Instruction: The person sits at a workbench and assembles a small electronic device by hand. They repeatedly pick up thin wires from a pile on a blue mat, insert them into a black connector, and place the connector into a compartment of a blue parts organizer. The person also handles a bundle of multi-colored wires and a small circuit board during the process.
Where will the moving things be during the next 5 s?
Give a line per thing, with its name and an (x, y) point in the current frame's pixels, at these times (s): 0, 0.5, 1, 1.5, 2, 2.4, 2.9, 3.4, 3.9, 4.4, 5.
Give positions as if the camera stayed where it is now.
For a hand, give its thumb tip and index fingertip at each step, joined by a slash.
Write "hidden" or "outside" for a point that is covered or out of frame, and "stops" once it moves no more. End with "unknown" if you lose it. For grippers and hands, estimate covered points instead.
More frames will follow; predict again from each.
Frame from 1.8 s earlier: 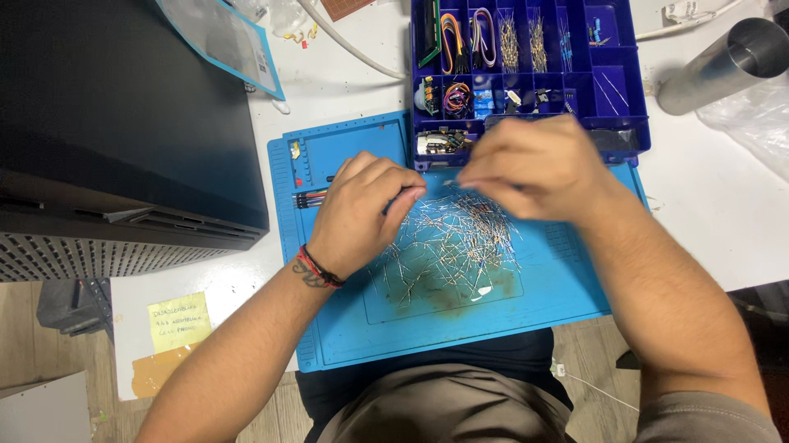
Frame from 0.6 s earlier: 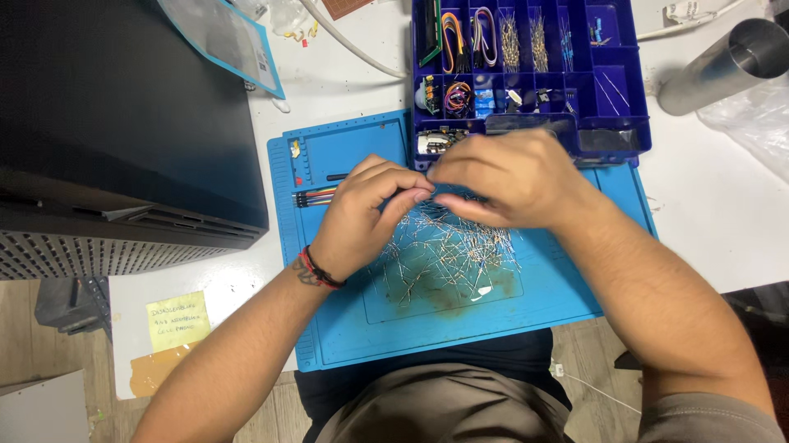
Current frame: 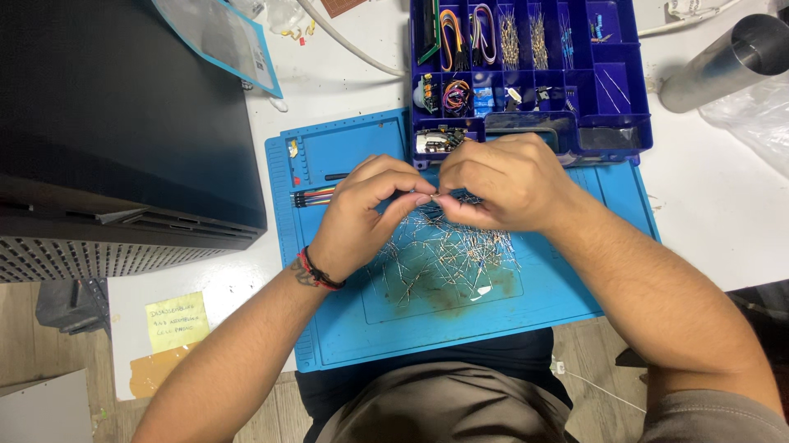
left hand: (427, 194)/(432, 188) (424, 197)/(427, 193) (421, 195)/(423, 194) (417, 191)/(422, 190) (405, 185)/(412, 185) (423, 197)/(423, 196) (422, 196)/(425, 194) (414, 189)/(419, 187) (419, 190)/(420, 182) (425, 194)/(423, 192) (422, 193)/(425, 188)

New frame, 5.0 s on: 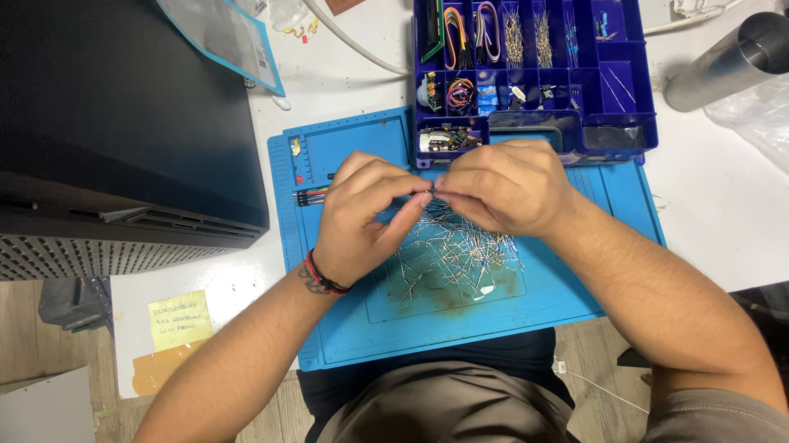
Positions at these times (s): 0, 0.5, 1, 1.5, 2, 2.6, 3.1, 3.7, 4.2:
small resistor with thin wire leads: (433, 190) (434, 192) (435, 188) (435, 192) (437, 193) (437, 190) (423, 179) (419, 179) (467, 107)
left hand: (426, 192)/(429, 187) (425, 190)/(427, 189) (424, 192)/(427, 187) (424, 196)/(431, 196) (427, 196)/(432, 193) (428, 194)/(431, 190) (428, 190)/(434, 178) (423, 187)/(433, 177) (416, 181)/(412, 145)
right hand: (440, 189)/(440, 185) (443, 178)/(439, 187) (443, 180)/(441, 178) (440, 184)/(437, 187) (442, 180)/(439, 184) (440, 188)/(435, 176) (422, 201)/(423, 143) (414, 202)/(414, 144) (454, 132)/(480, 62)

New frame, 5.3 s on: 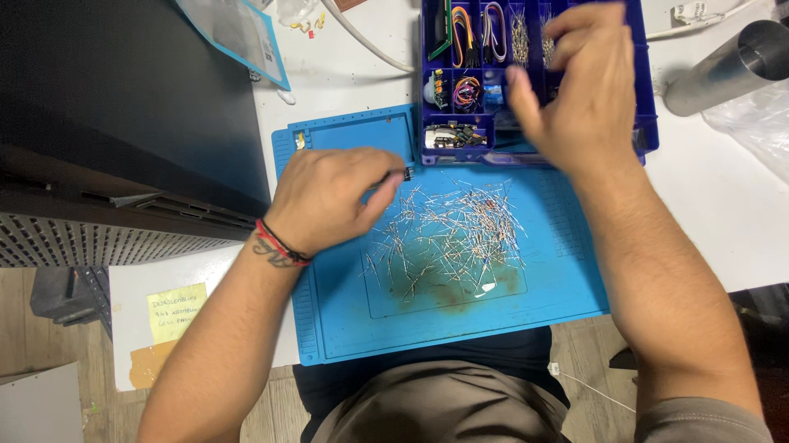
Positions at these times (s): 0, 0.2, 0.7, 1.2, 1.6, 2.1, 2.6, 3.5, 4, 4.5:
blue resistor with thin wire leads: hidden hidden hidden hidden (417, 205) (426, 197) (434, 195) (428, 180) (431, 186) (434, 191)
left hand: (393, 177)/(399, 170) (388, 198)/(380, 203) (395, 203)/(394, 208) (395, 208)/(389, 203) (411, 209)/(405, 209) (412, 203)/(402, 207) (428, 213)/(428, 186) (413, 178)/(420, 171) (422, 189)/(431, 184) (422, 191)/(423, 196)
right hand: (515, 62)/(560, 62) (492, 91)/(517, 91) (464, 141)/(461, 132) (456, 166)/(452, 159) (427, 216)/(434, 194) (441, 189)/(447, 193) (443, 188)/(455, 192) (435, 202)/(453, 192) (435, 186)/(439, 182) (441, 182)/(448, 190)

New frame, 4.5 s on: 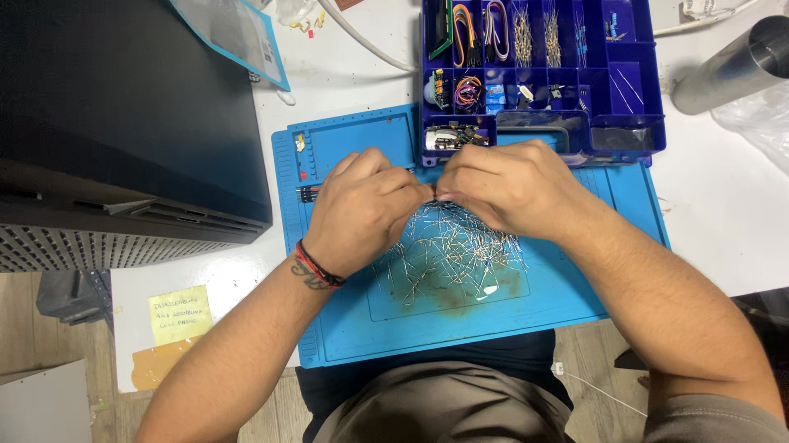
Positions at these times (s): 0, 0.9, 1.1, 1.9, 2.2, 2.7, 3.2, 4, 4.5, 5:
blue resistor with thin wire leads: (435, 193) (414, 155) (415, 157) (420, 164) (415, 159) (416, 160) (416, 161) (419, 164) (422, 168) (439, 189)
left hand: (423, 193)/(425, 198) (404, 163)/(409, 154) (406, 162)/(413, 157) (413, 168)/(416, 164) (407, 164)/(409, 159) (409, 165)/(411, 160) (411, 166)/(411, 161) (412, 168)/(413, 163) (415, 172)/(419, 171) (431, 195)/(441, 188)
right hand: (442, 184)/(450, 192) (442, 199)/(449, 201) (441, 197)/(450, 202) (441, 204)/(448, 197) (422, 217)/(432, 212) (444, 212)/(429, 210) (445, 217)/(438, 214) (444, 223)/(444, 222) (446, 222)/(445, 219) (447, 209)/(455, 208)

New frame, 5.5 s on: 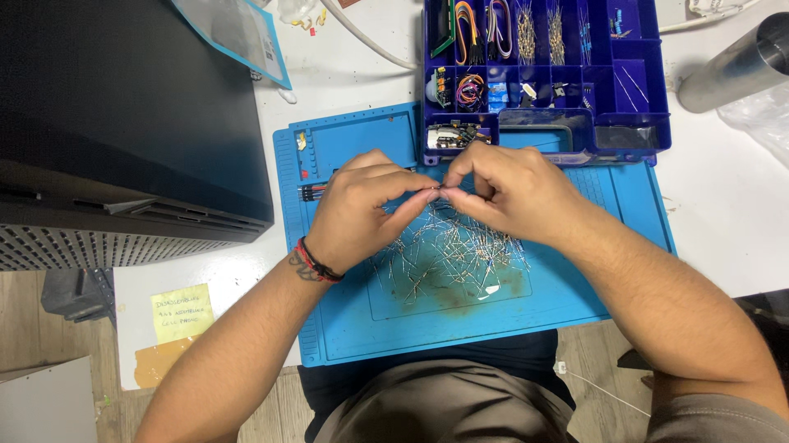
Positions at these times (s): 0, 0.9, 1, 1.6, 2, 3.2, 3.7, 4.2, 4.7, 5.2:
left hand: (429, 192)/(436, 185) (427, 184)/(432, 181) (427, 183)/(432, 181) (425, 180)/(431, 176) (422, 179)/(425, 173) (422, 178)/(425, 175) (423, 179)/(426, 177) (425, 181)/(428, 180) (423, 180)/(428, 177) (424, 179)/(430, 174)
right hand: (455, 191)/(455, 183) (449, 178)/(446, 181) (447, 178)/(446, 175) (445, 171)/(449, 176) (442, 167)/(441, 171) (437, 176)/(439, 168) (441, 172)/(441, 173) (438, 171)/(438, 171) (442, 172)/(438, 172) (444, 171)/(447, 170)

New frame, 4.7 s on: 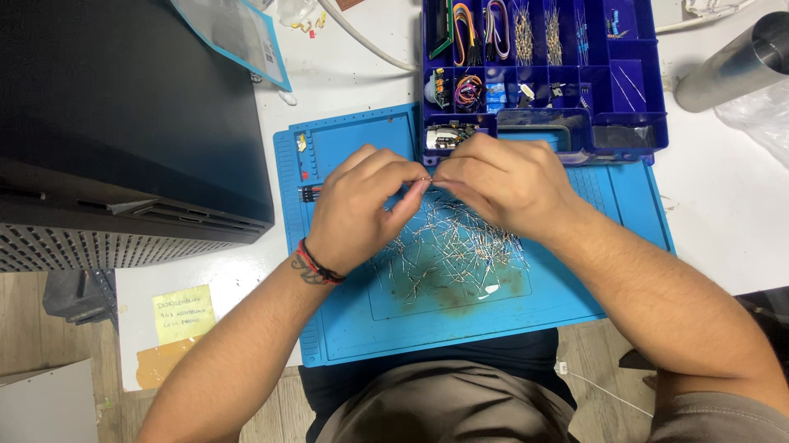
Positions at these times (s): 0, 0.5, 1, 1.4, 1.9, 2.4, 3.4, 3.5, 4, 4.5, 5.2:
blue resistor with thin wire leads: (430, 181) (435, 178) (434, 184) (432, 177) (433, 178) (434, 174) (436, 180) (437, 180) (569, 39) hidden hidden
left hand: (422, 179)/(427, 176) (423, 179)/(428, 174) (423, 182)/(430, 179) (422, 180)/(427, 174) (423, 180)/(428, 175) (420, 179)/(427, 173) (417, 183)/(433, 174) (418, 184)/(434, 175) (420, 177)/(422, 148) (420, 184)/(431, 167) (374, 210)/(372, 212)
right hand: (441, 172)/(436, 172) (443, 171)/(445, 170) (439, 175)/(438, 180) (442, 165)/(439, 169) (440, 172)/(438, 172) (442, 166)/(442, 168) (444, 171)/(443, 175) (446, 172)/(448, 175) (578, 36)/(586, 36) (592, 26)/(585, 6) (469, 148)/(459, 147)

